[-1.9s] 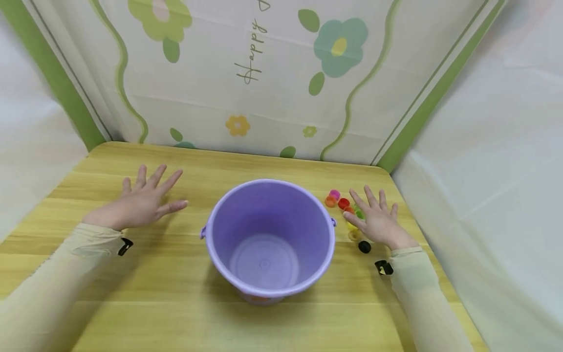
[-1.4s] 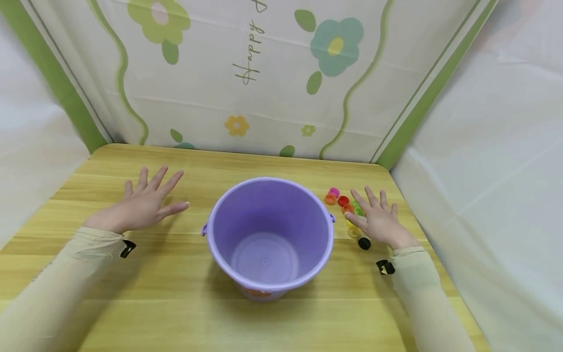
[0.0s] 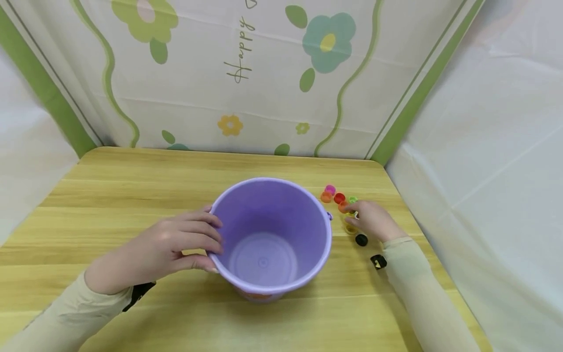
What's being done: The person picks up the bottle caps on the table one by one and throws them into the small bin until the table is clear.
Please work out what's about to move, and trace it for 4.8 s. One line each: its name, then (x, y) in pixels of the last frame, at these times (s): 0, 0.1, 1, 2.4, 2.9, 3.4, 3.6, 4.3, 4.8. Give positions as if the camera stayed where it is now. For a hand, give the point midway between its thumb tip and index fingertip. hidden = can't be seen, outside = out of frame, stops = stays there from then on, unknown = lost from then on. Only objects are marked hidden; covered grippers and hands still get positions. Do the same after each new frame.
yellow bottle cap: (350, 218) (350, 218) (350, 207) (277, 188) (265, 209) (260, 228) (257, 231) (257, 235) (274, 282)
right hand: (345, 216) (344, 218) (346, 210) (270, 195) (258, 218) (252, 239) (250, 241) (252, 243) (275, 210)

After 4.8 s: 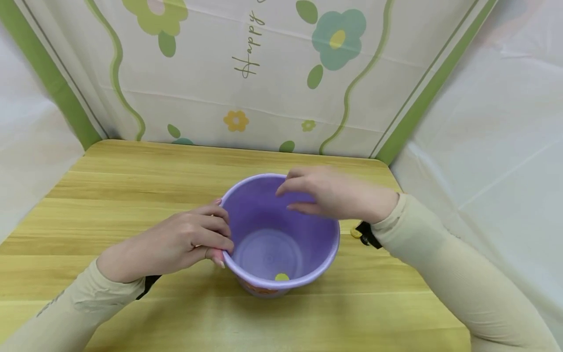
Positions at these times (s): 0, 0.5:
right hand: (284, 207) (348, 172)

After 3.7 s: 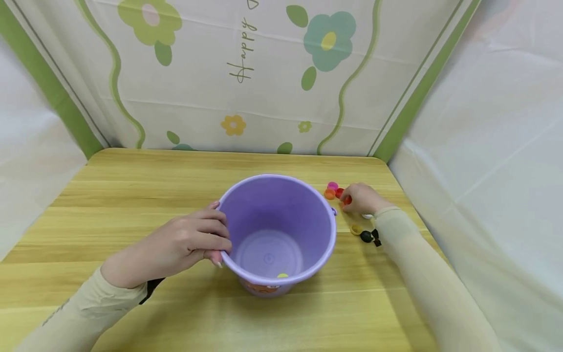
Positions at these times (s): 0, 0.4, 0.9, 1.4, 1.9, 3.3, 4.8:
orange bottle cap: (346, 200) (355, 178) (330, 197) (302, 231) (293, 242) (246, 245) (246, 245)
right hand: (344, 204) (348, 181) (323, 200) (294, 235) (283, 248) (348, 190) (351, 228)

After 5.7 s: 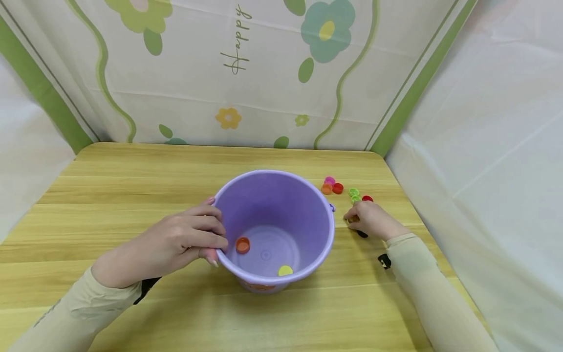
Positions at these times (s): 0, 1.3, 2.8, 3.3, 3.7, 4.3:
gold bottle cap: (353, 219) (313, 166) (241, 258) stops
right hand: (347, 225) (305, 172) (259, 197) (286, 170) (330, 168) (345, 190)

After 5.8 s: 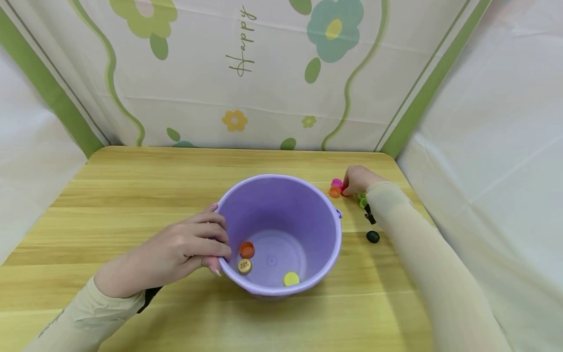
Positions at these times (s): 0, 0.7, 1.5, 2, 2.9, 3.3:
red bottle cap: (345, 190) (344, 190) (344, 188) (343, 188) (347, 162) (333, 159)
right hand: (345, 192) (345, 191) (345, 193) (345, 193) (347, 165) (333, 161)

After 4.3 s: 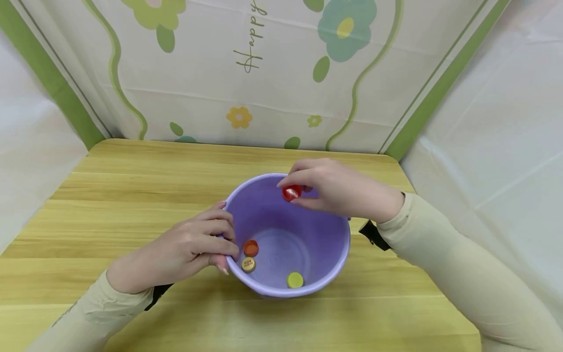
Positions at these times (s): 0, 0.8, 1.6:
red bottle cap: (292, 193) (270, 236) (270, 236)
right hand: (287, 200) (276, 202) (321, 164)

